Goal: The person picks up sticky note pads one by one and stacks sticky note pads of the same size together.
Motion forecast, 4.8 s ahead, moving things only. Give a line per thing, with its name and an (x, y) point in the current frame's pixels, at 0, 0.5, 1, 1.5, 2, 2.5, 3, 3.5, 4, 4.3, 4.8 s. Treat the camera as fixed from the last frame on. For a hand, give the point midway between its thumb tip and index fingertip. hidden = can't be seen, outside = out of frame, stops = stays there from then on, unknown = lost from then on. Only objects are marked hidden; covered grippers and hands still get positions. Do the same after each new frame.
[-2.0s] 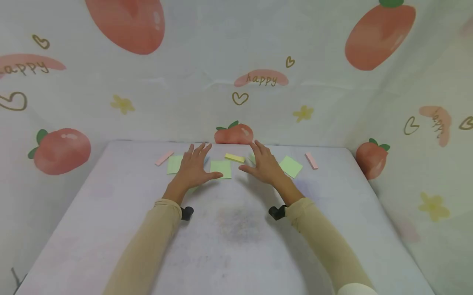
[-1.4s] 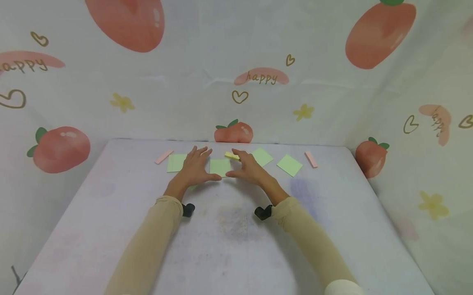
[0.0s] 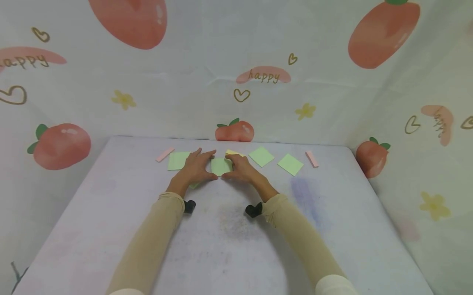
green square sticky note pad: (222, 166) (222, 166) (226, 168) (229, 166) (234, 165) (237, 167) (237, 168) (236, 167) (240, 170) (242, 175) (243, 178)
left hand: (213, 164) (216, 165) (217, 166) (221, 164) (227, 165) (229, 168) (229, 169) (229, 169) (231, 171) (234, 176) (233, 179)
right hand: (222, 167) (222, 165) (228, 161) (233, 157) (237, 161) (240, 168) (239, 172) (240, 171) (244, 171) (246, 176) (247, 179)

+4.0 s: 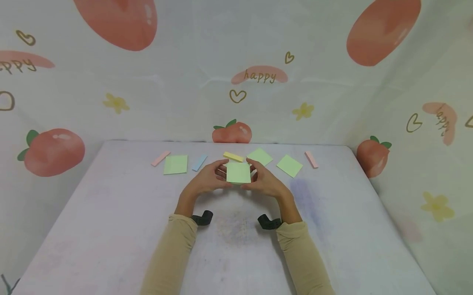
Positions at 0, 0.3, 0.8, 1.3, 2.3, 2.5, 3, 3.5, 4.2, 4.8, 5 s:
green square sticky note pad: (238, 173) (240, 177) (241, 181) stops
right hand: (242, 173) (244, 178) (245, 181) (245, 183) (256, 156) (256, 155) (257, 156) (257, 157) (259, 157) (256, 155) (253, 156)

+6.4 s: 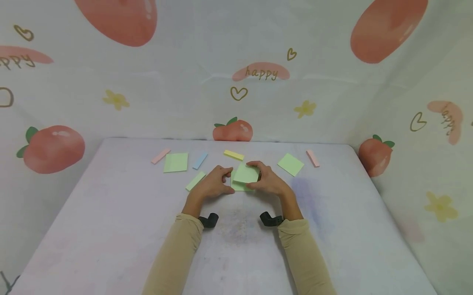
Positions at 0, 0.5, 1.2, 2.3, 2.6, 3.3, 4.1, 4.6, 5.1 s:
right hand: (245, 177) (244, 179) (244, 179) (249, 180) (247, 180) (248, 180) (248, 172) (259, 164) (274, 162)

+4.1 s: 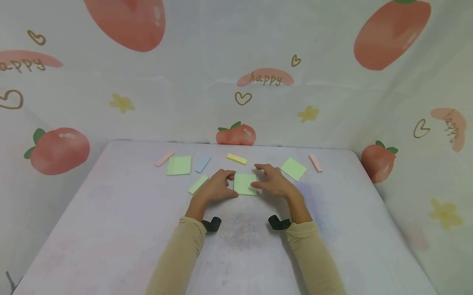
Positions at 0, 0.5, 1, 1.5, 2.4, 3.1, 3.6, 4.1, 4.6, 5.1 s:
green square sticky note pad: (293, 169) (293, 169) (293, 169) (293, 169) (292, 168) (290, 170) (287, 165) (280, 162) (272, 161) (256, 165)
right hand: (251, 176) (262, 168) (277, 166) (291, 166) (295, 170) (293, 172) (289, 167) (282, 165) (273, 163) (257, 166)

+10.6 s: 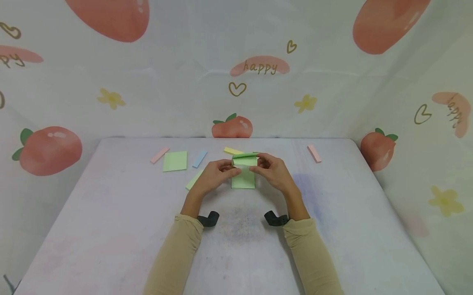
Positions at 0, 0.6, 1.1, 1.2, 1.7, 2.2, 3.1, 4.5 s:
green square sticky note pad: (245, 159) (243, 165) (242, 167) (242, 168) (244, 173) stops
right hand: (249, 163) (247, 167) (249, 172) stops

